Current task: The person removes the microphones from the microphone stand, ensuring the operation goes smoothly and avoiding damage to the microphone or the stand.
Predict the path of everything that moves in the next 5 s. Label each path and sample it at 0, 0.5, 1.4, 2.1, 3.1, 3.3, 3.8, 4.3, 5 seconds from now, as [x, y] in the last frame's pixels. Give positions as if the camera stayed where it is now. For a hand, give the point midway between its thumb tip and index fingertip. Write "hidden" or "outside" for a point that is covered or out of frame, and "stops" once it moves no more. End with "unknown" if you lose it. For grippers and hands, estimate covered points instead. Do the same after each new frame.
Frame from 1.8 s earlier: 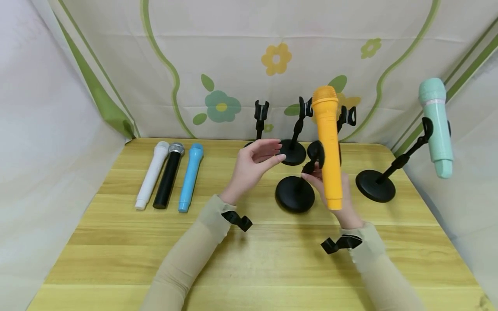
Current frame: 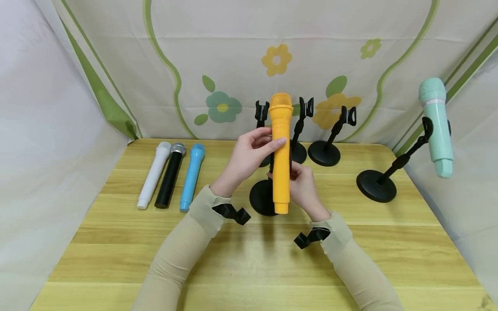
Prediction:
orange microphone: [281, 153] [281, 152] [280, 132] [281, 131] [282, 131] [282, 131] [281, 130] [281, 126] [281, 116]
left hand: [282, 135] [281, 134] [280, 113] [281, 122] [279, 139] [280, 139] [280, 137] [280, 132] [280, 124]

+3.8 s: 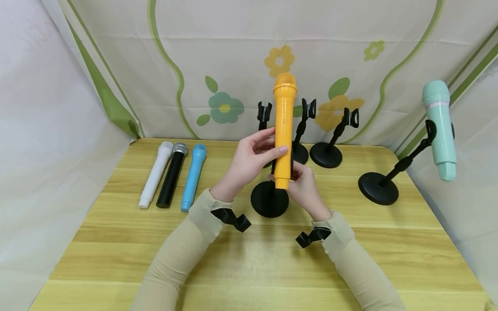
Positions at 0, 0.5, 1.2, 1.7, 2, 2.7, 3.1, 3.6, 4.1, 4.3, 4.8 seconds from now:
orange microphone: [284, 130] [284, 126] [284, 116] [285, 108] [285, 105] [276, 81] [255, 72] [249, 86] [242, 98] [241, 104] [239, 119]
left hand: [283, 138] [282, 133] [283, 124] [283, 120] [283, 117] [275, 100] [256, 92] [249, 101] [242, 111] [241, 116] [239, 129]

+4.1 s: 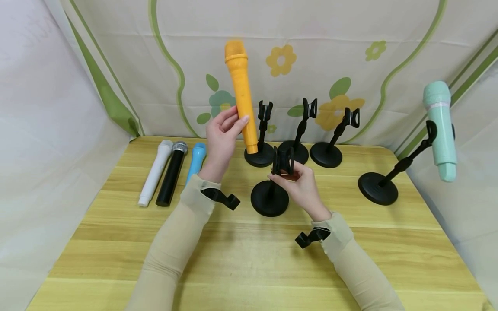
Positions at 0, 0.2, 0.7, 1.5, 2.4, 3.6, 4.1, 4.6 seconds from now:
orange microphone: [244, 97] [243, 103] [240, 117] [236, 137] [223, 162] [213, 180] [206, 180] [205, 179]
left hand: [243, 110] [242, 115] [240, 128] [234, 145] [220, 169] [209, 180] [203, 179] [202, 179]

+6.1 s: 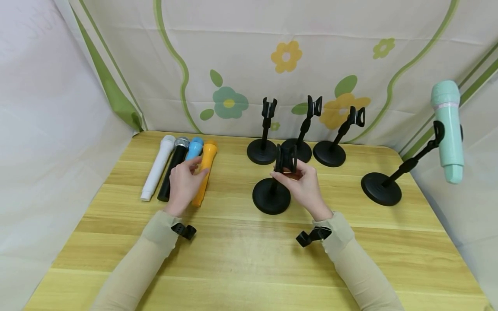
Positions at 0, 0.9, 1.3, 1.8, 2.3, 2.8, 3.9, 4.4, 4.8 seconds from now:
left hand: [204, 163] [248, 147] [267, 156] [283, 156] stops

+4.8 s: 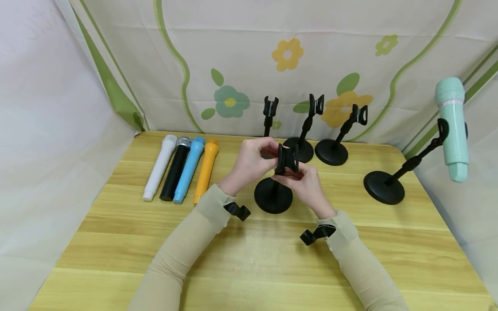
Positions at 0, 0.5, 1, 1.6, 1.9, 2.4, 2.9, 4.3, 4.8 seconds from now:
right hand: [277, 172] [277, 172] [277, 173] [277, 173] [277, 173] [278, 174] [278, 174] [275, 182] [276, 182]

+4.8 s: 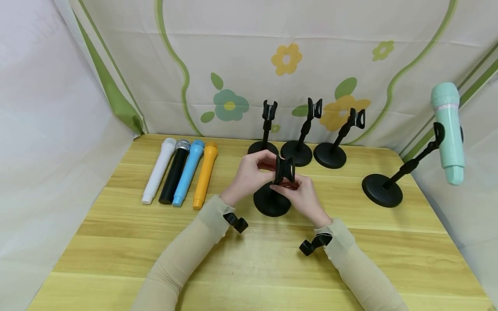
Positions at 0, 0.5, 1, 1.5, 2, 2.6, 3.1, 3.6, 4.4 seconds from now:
black microphone stand: [278, 185] [281, 185] [291, 184] [305, 181] [327, 175] [353, 164] [371, 148] [378, 138] [378, 140]
left hand: [283, 168] [282, 170] [280, 175] [268, 181] [264, 184] stops
right hand: [275, 184] [278, 184] [287, 183] [301, 182] [322, 174] [350, 163] [368, 146] [378, 133] [380, 138]

